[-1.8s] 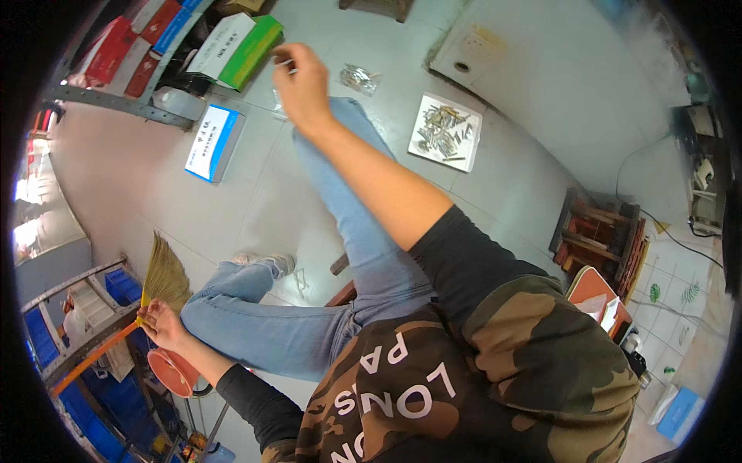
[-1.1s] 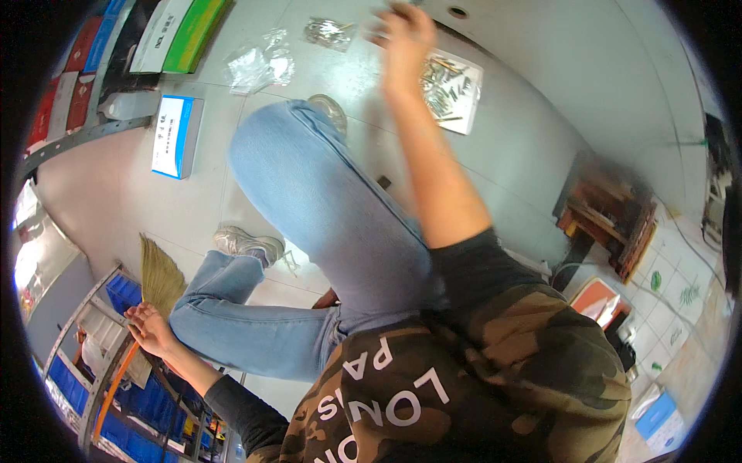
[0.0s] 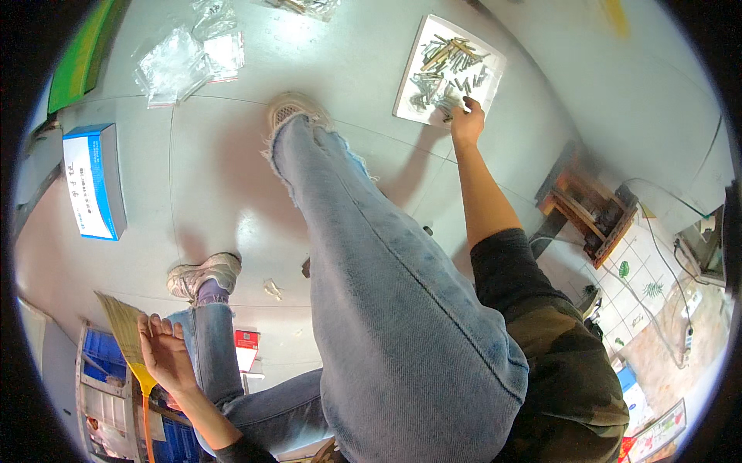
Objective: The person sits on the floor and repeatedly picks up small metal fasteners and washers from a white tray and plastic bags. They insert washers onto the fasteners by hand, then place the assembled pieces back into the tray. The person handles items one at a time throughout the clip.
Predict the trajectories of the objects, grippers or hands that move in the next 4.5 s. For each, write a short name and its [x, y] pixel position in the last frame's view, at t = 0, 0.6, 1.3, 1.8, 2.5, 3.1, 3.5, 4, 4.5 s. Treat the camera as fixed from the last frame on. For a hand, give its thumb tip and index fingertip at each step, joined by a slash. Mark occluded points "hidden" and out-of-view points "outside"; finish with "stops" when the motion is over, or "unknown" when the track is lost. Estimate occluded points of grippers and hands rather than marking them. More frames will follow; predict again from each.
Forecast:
clear zip bag for screws: [446, 104] [447, 105] [340, 61] [281, 49] [275, 66] [256, 81] [256, 108] [248, 110] [262, 74]
handful of screws and metal pins: hidden hidden [333, 69] [277, 63] [266, 77] hidden hidden hidden [263, 67]
left hand: [143, 338]/[143, 313] [146, 332]/[147, 306] [206, 150]/[216, 128] [248, 56]/[258, 52] [225, 56]/[238, 52] [241, 87]/[250, 87] [257, 125]/[250, 129] [213, 127]/[209, 123] [194, 99]/[210, 77]
right hand: [456, 106]/[464, 98] [445, 105]/[457, 107] [350, 63]/[353, 55] [286, 43]/[280, 33] [289, 48]/[279, 45] [268, 47]/[268, 30] [245, 112]/[251, 115] [266, 109]/[275, 105] [287, 41]/[258, 58]

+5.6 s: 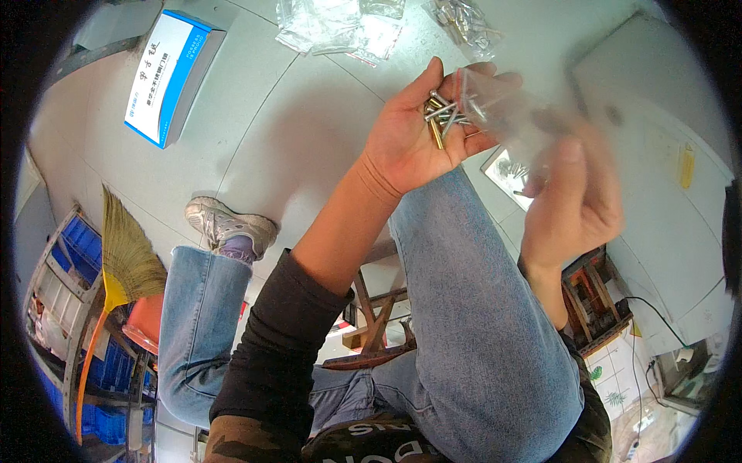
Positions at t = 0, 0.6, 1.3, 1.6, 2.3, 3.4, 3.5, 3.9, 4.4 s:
white square parts tray: [517, 172] [517, 172] [517, 172] [572, 169] [525, 134] [488, 129] stops
clear zip bag for screws: [504, 110] [552, 116] [549, 159] [549, 159] hidden hidden hidden hidden hidden
handful of screws and metal pins: [444, 117] [456, 109] [435, 123] [430, 122] [415, 111] [431, 127] [431, 128] [425, 129] [425, 129]
left hand: [428, 60]/[482, 62] [427, 55]/[483, 52] [408, 82]/[462, 82] [401, 84]/[452, 89] [381, 71]/[428, 72] [409, 87]/[454, 96] [409, 87]/[453, 96] [406, 89]/[447, 95] [403, 88]/[447, 96]
right hand: [566, 137]/[555, 119] [604, 130]/[590, 118] [529, 198]/[526, 195] [495, 190]/[501, 185] [447, 104]/[452, 101] [495, 137]/[495, 127] [494, 136]/[497, 126] [461, 127]/[464, 119] [470, 118]/[469, 107]

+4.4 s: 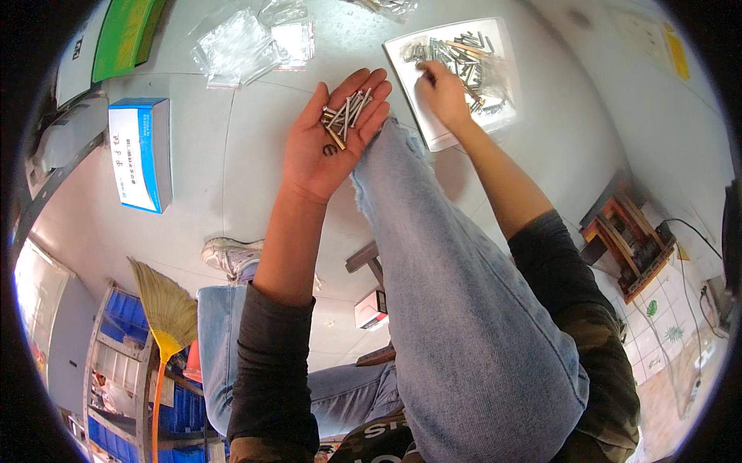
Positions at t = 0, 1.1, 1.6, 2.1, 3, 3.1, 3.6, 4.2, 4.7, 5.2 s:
handful of screws and metal pins: [345, 118] [445, 104] [433, 103] stops
clear zip bag of washers: hidden hidden hidden [497, 153] [341, 102] [313, 111] [311, 150] [318, 122] [332, 126] [354, 87]
left hand: [317, 86]/[365, 72] [428, 93]/[435, 94] [303, 137]/[322, 122] [251, 204]/[268, 183] [336, 113]/[329, 96] [295, 113]/[294, 105] [298, 161]/[297, 160] [303, 133]/[298, 114] [272, 121]/[287, 115] [310, 79]/[320, 76]
right hand: [427, 78]/[422, 67] [457, 90]/[438, 85] [463, 113]/[457, 107] [504, 141]/[510, 137] [348, 68]/[344, 79] [318, 87]/[313, 94] [312, 152]/[319, 149] [317, 132]/[320, 93] [341, 104]/[318, 93] [390, 54]/[358, 49]

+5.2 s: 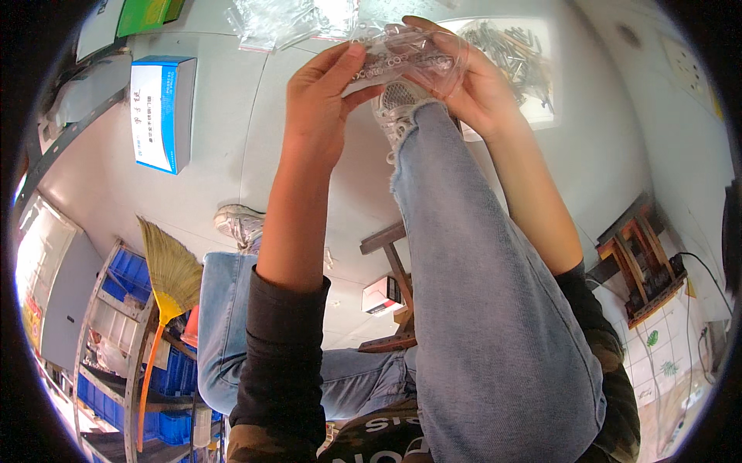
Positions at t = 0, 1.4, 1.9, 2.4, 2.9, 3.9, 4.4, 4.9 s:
clear zip bag of washers: [406, 60] [426, 46] [423, 35] [452, 50] [483, 92] [465, 91] [469, 86] [549, 103]
left hand: [355, 48]/[365, 46] [399, 54]/[405, 45] [399, 53]/[406, 44] [414, 65]/[415, 52] [443, 106]/[455, 78] [407, 103]/[408, 97] [411, 111]/[414, 102] [357, 121]/[358, 110]
right hand: [443, 34]/[408, 25] [508, 37]/[490, 23] [564, 36]/outside [469, 82]/[469, 85] [461, 123]/[471, 114] [430, 115]/[435, 100] [432, 115]/[437, 105] [556, 135]/[553, 137]

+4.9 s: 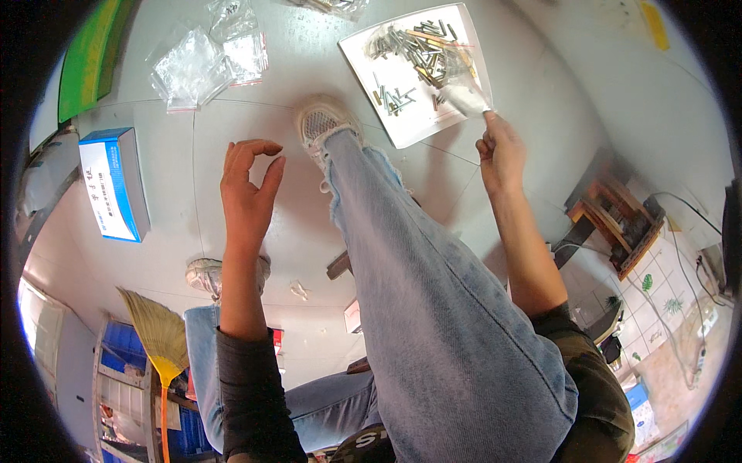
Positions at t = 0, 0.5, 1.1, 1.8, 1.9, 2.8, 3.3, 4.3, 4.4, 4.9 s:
clear zip bag of washers: [463, 91] [482, 96] stops
small metal washer: hidden hidden hidden hidden [306, 112] hidden hidden [281, 140] stops
left hand: [280, 162]/[278, 152] [296, 161]/[294, 141] [312, 141]/[316, 130] [275, 77]/[313, 68] [279, 82]/[312, 72] [276, 123]/[298, 111] [287, 130]/[300, 107] [268, 117]/[291, 97] stops
right hand: [487, 119]/[485, 121] [474, 106]/[476, 104] [415, 98]/[406, 100] [320, 135]/[299, 117] [355, 115]/[339, 102] [434, 22]/[438, 19] [431, 24]/[434, 19] [436, 17]/[439, 19] [450, 25]/[442, 26] [454, 35]/[452, 39]

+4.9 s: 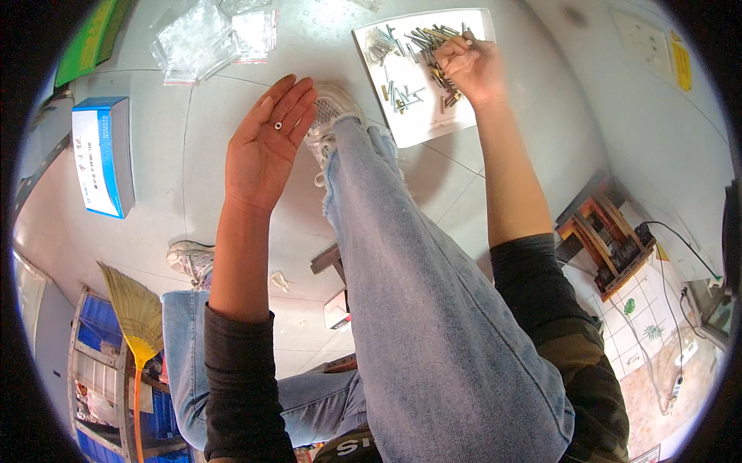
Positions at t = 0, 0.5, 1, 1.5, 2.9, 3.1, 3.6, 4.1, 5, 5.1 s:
small metal fastener: hidden hidden hidden [425, 59] hidden hidden [253, 462] [283, 432] [292, 396] [293, 392]
left hand: [265, 97]/[292, 80] [266, 99]/[293, 85] [260, 104]/[288, 89] [261, 105]/[287, 90] [204, 171]/[228, 138] [144, 312]/[149, 215] outside/[238, 450] [286, 441]/[289, 430] [283, 453]/[272, 447] [271, 448]/[256, 441]
right hand: [473, 40]/[471, 43] [430, 69]/[438, 48] [460, 42]/[471, 37] [425, 64]/[432, 49] [472, 77]/[475, 87] [329, 86]/[323, 77] outside [269, 434]/[281, 428] [282, 401]/[283, 397] [285, 398]/[285, 393]

